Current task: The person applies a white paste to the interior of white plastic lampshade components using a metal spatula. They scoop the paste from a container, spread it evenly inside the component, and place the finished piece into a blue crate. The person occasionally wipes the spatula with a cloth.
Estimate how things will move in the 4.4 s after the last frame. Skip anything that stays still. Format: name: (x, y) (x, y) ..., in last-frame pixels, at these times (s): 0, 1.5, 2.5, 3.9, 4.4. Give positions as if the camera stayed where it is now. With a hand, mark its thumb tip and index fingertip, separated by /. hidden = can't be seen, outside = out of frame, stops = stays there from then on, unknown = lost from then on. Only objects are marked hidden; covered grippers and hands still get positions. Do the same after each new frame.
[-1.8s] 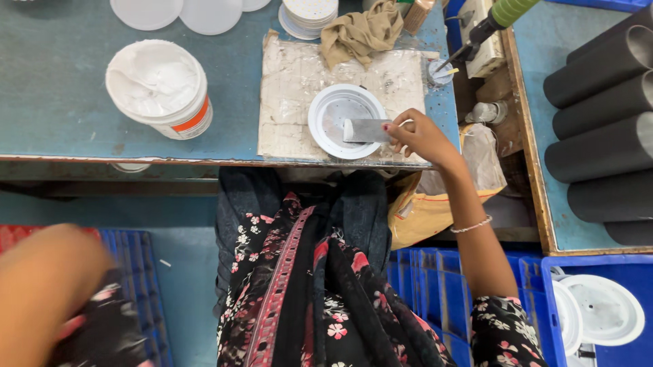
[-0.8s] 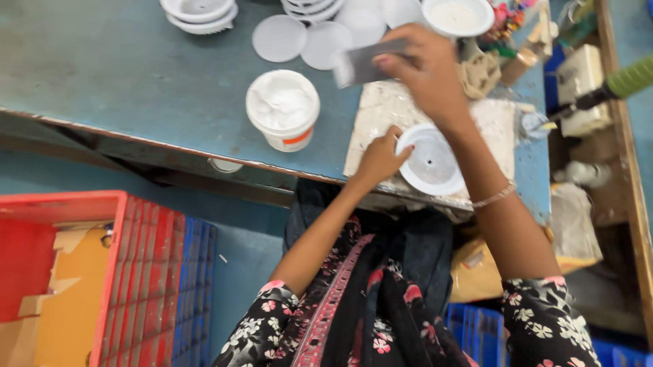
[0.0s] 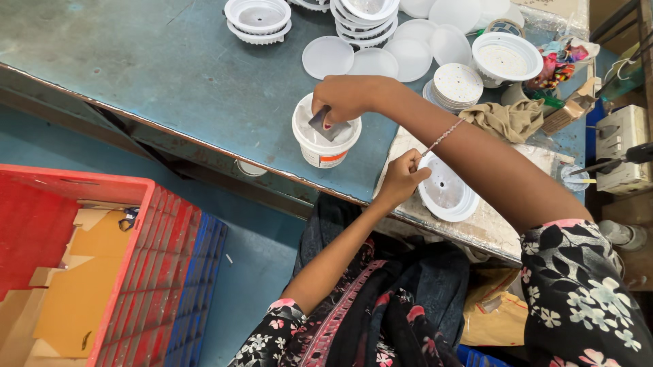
metal spatula blade: (326, 123) (358, 101) (443, 193) (441, 203) (455, 214)
left hand: (427, 172)/(417, 172) (426, 163)/(418, 173) (414, 159)/(405, 175) (446, 159)/(436, 165) (438, 160)/(428, 169)
right hand: (329, 127)/(324, 120) (366, 101)/(368, 88) (448, 214)/(439, 195) (453, 215)/(438, 195) (470, 237)/(453, 219)

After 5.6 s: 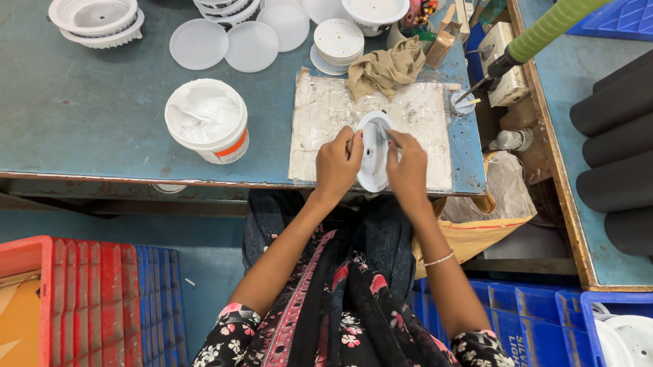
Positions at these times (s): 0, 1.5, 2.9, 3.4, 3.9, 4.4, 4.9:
metal spatula blade: (390, 137) (368, 142) (376, 181) (387, 171) (374, 169) (380, 136) (394, 138)
left hand: (362, 134)/(354, 149) (358, 124)/(351, 132) (357, 126)/(351, 136) (357, 127)/(350, 140) stops
right hand: (391, 143)/(390, 131) (371, 151)/(366, 137) (379, 183)/(370, 169) (388, 175)/(383, 162) (373, 175)/(374, 158) (383, 146)/(385, 133) (387, 141)/(392, 142)

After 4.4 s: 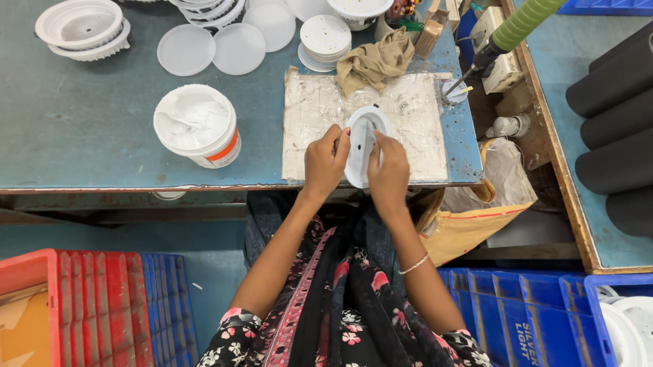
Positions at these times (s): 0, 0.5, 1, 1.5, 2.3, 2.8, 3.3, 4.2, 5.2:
metal spatula blade: (372, 137) (387, 138) (359, 168) (356, 164) (396, 136) (397, 135) (402, 125) (189, 133) (171, 115)
white round plastic lamp housing: (365, 146) (368, 144) (365, 140) (364, 139) (348, 143) stops
white perforated LED disc: (325, 34) (325, 34) (325, 34) (325, 34) (325, 34) (334, 33) (308, 80) (261, 137) (259, 141)
left hand: (348, 131)/(342, 146) (350, 131)/(345, 145) (343, 120)/(336, 134) (345, 117)/(337, 132) (320, 99)/(307, 102) (352, 46)/(304, 16) (300, 79)/(314, 67) (253, 125)/(271, 110) (254, 129)/(263, 113)
right hand: (376, 147)/(377, 134) (380, 141)/(385, 142) (377, 177)/(362, 160) (360, 168)/(359, 156) (391, 140)/(391, 129) (395, 140)/(397, 126) (395, 126)/(404, 116) (202, 124)/(178, 127) (165, 116)/(155, 94)

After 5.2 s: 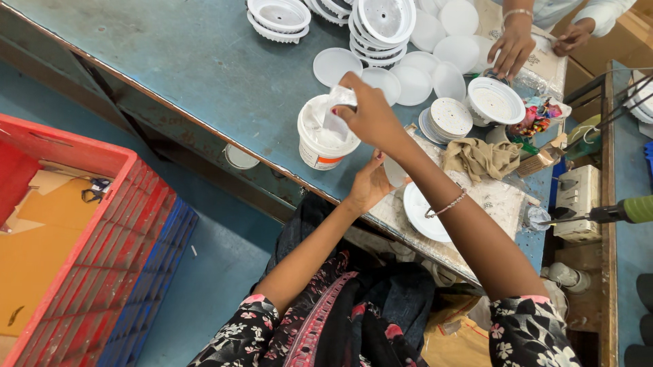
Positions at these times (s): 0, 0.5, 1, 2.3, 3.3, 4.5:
metal spatula blade: (338, 112) (385, 121) (413, 176) (460, 221) (445, 250) (447, 222)
white perforated LED disc: (395, 169) (393, 164) (411, 184) (447, 218) (444, 219) (433, 215)
left hand: (380, 155)/(391, 145) (363, 154)/(399, 148) (383, 176)/(410, 158) (425, 225)/(441, 186) (416, 205)/(436, 193) (404, 202)/(437, 200)
right hand: (334, 111)/(338, 92) (392, 126)/(391, 114) (418, 204)/(416, 174) (453, 219)/(457, 219) (441, 246)/(440, 229) (453, 235)/(450, 218)

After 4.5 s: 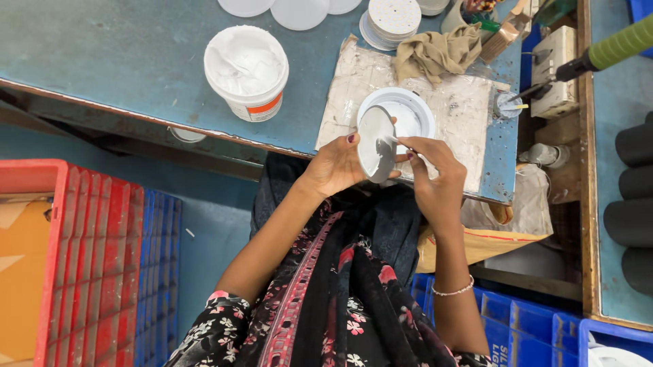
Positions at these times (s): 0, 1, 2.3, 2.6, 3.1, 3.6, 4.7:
metal spatula blade: (404, 144) (413, 130) (419, 151) (403, 185) (424, 149) (451, 173) (479, 135)
white perforated LED disc: (377, 144) (381, 138) (389, 157) (386, 151) (385, 152) (385, 135) (390, 130)
left hand: (349, 136)/(391, 122) (372, 152)/(379, 101) (371, 145)/(398, 140) (365, 137)/(396, 137) (363, 140)/(396, 137) (376, 136)/(392, 110) (365, 121)/(362, 117)
right hand: (414, 156)/(406, 139) (406, 133)/(406, 118) (414, 152)/(409, 135) (401, 185)/(392, 167) (419, 153)/(417, 137) (441, 170)/(443, 158) (476, 134)/(481, 126)

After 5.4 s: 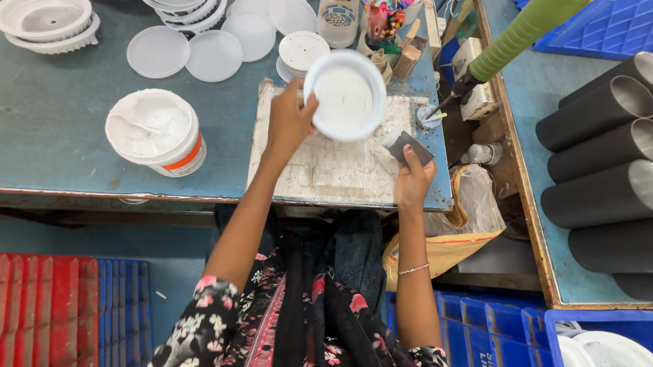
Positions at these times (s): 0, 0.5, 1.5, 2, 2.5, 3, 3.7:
metal spatula blade: (408, 149) (376, 149) (373, 150) (376, 150) (368, 169) (351, 174) (371, 169)
white round plastic lamp housing: (345, 96) (338, 165) stops
white perforated LED disc: (343, 99) (335, 167) stops
left hand: (315, 96)/(312, 88) (314, 161)/(312, 154) (316, 160)/(314, 152) (316, 160)/(314, 152) stops
right hand: (410, 149)/(411, 141) (380, 147)/(378, 137) (373, 149)/(371, 144) (379, 148)/(376, 143) (374, 163)/(371, 153) (350, 172)/(348, 166) (378, 166)/(375, 145)

